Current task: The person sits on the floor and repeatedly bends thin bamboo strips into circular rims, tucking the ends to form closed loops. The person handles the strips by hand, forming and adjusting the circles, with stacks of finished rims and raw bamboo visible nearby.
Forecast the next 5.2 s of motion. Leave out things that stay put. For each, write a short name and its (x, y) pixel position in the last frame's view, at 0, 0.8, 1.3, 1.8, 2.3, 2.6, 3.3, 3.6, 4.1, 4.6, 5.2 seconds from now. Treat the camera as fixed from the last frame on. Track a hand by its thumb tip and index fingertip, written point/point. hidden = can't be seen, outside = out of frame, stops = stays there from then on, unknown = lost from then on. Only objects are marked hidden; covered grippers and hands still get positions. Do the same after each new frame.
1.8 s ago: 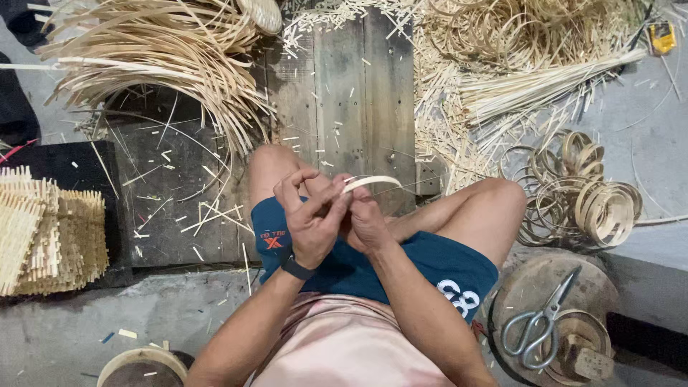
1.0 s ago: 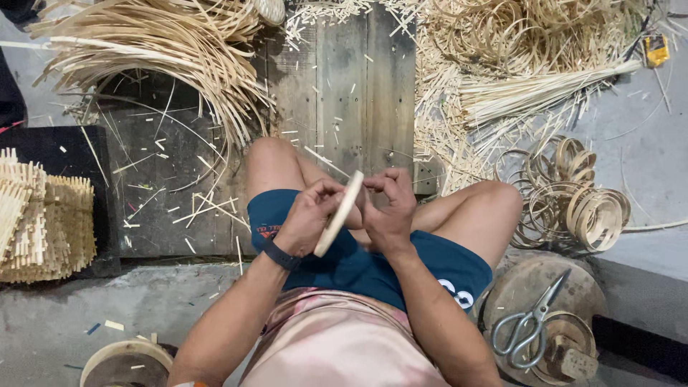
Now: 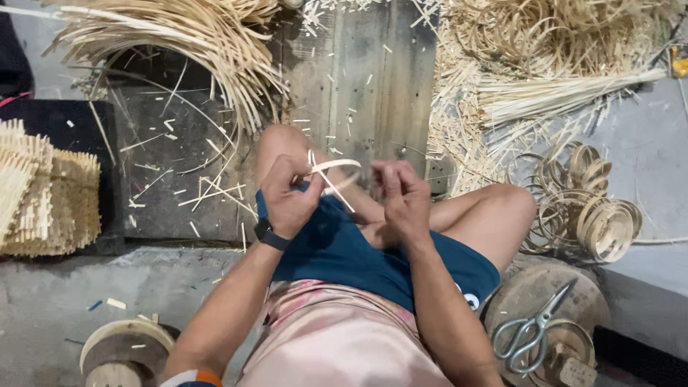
bamboo strip rim: (331, 175) (322, 184) (270, 145) (347, 218) (355, 228) (349, 188) (346, 188) hidden hidden hidden hidden
thin bamboo binding strip: (335, 191) (319, 212) (477, 178) (333, 189) (330, 205) hidden hidden hidden hidden hidden hidden
left hand: (324, 171)/(312, 172) (306, 191)/(310, 181) (297, 183)/(296, 171) (326, 167)/(332, 181) (336, 146)/(338, 189) (330, 141)/(337, 160) (313, 150)/(318, 157) (250, 120)/(228, 112) (244, 135)/(240, 131) (265, 173)/(262, 168) (203, 147)/(232, 136)
right hand: (385, 167)/(374, 166) (324, 238)/(340, 250) (445, 214)/(440, 218) (343, 185)/(337, 172) (349, 194)/(348, 182) (376, 148)/(365, 158) (382, 168)/(376, 171) (439, 145)/(429, 143) (388, 180)/(383, 183) (363, 193)/(358, 173) (400, 196)/(388, 196)

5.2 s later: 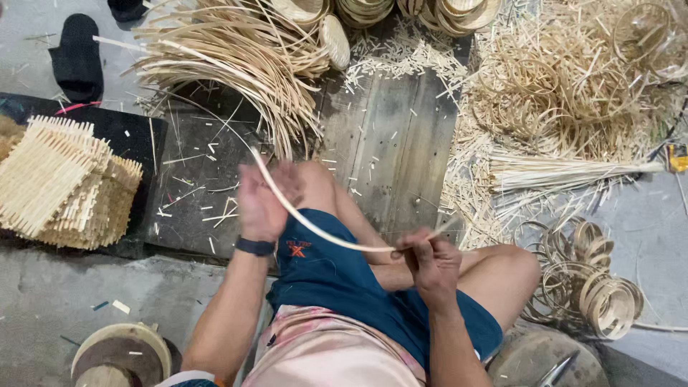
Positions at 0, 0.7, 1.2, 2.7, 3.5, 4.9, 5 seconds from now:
bamboo strip rim: (314, 229) (318, 241) (316, 244) (355, 205) (374, 231) (358, 218) (357, 214)
left hand: (243, 174)/(269, 168) (316, 221)/(308, 229) (329, 230)/(321, 241) (338, 225)/(345, 230) (354, 244)/(358, 249) (351, 246)/(361, 242) (352, 234)/(353, 235)
right hand: (416, 243)/(405, 242) (352, 242)/(328, 230) (352, 247)/(326, 232) (369, 235)/(371, 237) (357, 223)/(357, 225) (363, 248)/(364, 238) (366, 253)/(365, 247)

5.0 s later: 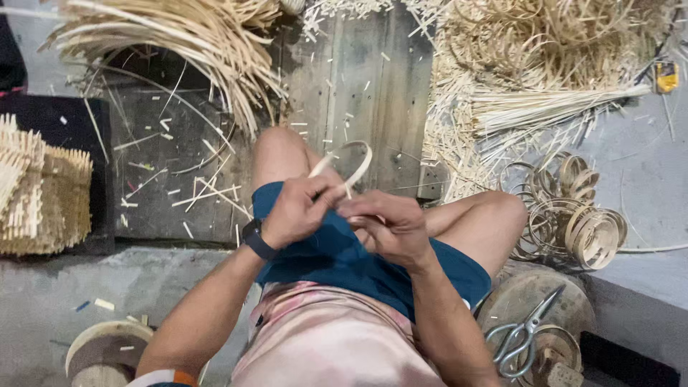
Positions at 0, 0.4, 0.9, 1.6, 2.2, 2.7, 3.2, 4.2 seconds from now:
bamboo strip rim: (340, 172) (389, 204) (369, 173) (357, 233) (343, 216) (345, 209) (346, 217) (333, 184)
thin bamboo binding strip: hidden (364, 204) (362, 207) (375, 178) (357, 189) hidden hidden (322, 183)
left hand: (337, 194)/(338, 196) (362, 218)/(372, 220) (341, 191)/(347, 173) (347, 198)/(354, 187) (344, 186)/(349, 186) (355, 197)/(355, 193) (354, 181)/(362, 195) (317, 203)/(318, 190)
right hand: (353, 215)/(351, 208) (357, 172)/(346, 184) (354, 203)/(354, 198) (360, 183)/(356, 185) (375, 185)/(368, 175) (370, 192)/(371, 189) (366, 195)/(368, 193) (331, 192)/(324, 203)

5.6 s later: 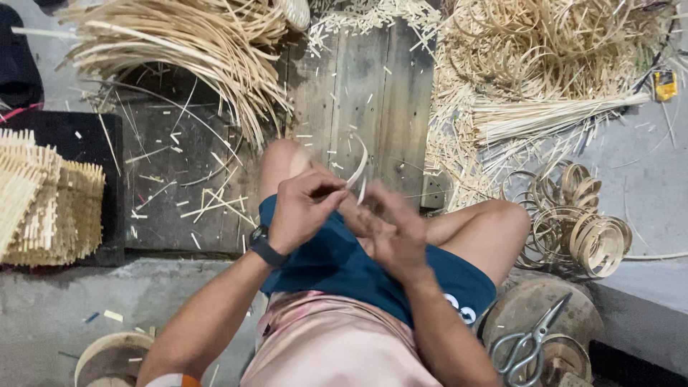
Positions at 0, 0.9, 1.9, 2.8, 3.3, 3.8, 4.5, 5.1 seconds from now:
bamboo strip rim: (329, 167) (359, 244) (377, 273) (372, 197) (357, 199) hidden hidden hidden
bamboo strip rim: hidden hidden hidden hidden hidden hidden (158, 102) (259, 150)
left hand: (342, 193)/(341, 181) (346, 160)/(346, 203) (374, 229)/(358, 249) (331, 162)/(335, 187) (312, 167)/(329, 168) (244, 179)/(248, 177) (224, 148)/(224, 147) (298, 168)/(306, 160)
right hand: (365, 221)/(360, 213) (347, 203)/(359, 195) (399, 234)/(408, 257) (429, 202)/(405, 219) (389, 188)/(382, 184) (408, 163)/(402, 161) (392, 194)/(387, 198) (376, 208)/(372, 208)

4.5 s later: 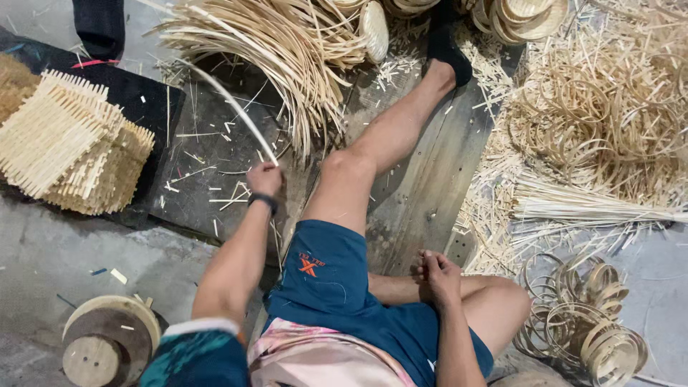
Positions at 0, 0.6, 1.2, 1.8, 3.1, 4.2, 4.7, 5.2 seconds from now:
bamboo strip rim: (237, 108) (334, 190) (459, 299) (487, 318) (490, 317) (493, 268) (468, 243) (483, 226)
left hand: (280, 164)/(280, 162) (364, 216)/(373, 211) (394, 200)/(389, 220) (483, 275)/(469, 277) (494, 311)/(488, 313) (471, 253)/(471, 264) (442, 231)/(449, 239) (458, 231)/(461, 240)
right hand: (428, 254)/(420, 256) (425, 274)/(419, 272) (608, 305)/(571, 304) (557, 302)/(545, 307) (514, 328)/(530, 314) (549, 262)/(546, 261) (528, 253)/(525, 254) (532, 287)/(543, 275)

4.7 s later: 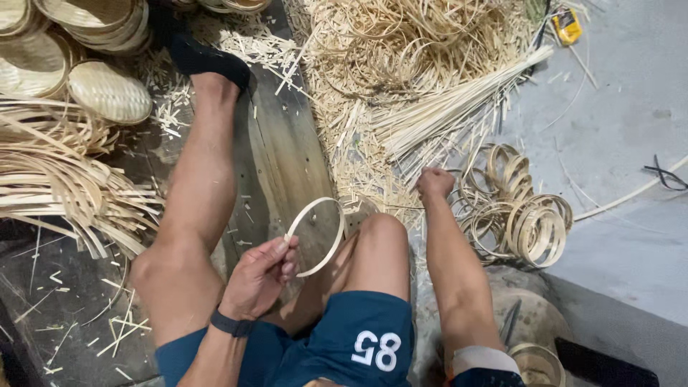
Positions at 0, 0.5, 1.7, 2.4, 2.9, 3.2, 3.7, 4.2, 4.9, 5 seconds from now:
bamboo strip rim: (314, 236) (295, 227) (327, 265) (315, 264) (294, 263) (295, 256) (355, 297) (290, 242) (299, 255) (303, 250)
thin bamboo binding strip: hidden (374, 246) (304, 272) (263, 184) (251, 257) (287, 253) (344, 247) (278, 312) (259, 308) (216, 312)
left hand: (278, 245)/(294, 245) (272, 251)/(288, 252) (301, 297)/(310, 297) (290, 273)/(300, 278) (294, 290)/(302, 282) (291, 273)/(298, 264) (326, 312)/(335, 312) (278, 271)/(288, 270) (291, 280)/(293, 274) (277, 262)/(284, 249)
right hand: (423, 168)/(422, 171) (369, 257)/(368, 241) (309, 250)/(308, 251) (326, 286)/(326, 289) (297, 276)/(290, 279) (291, 323)/(282, 320) (302, 253)/(296, 263) (300, 297)/(297, 293) (294, 327)/(284, 324) (301, 327)/(289, 326)

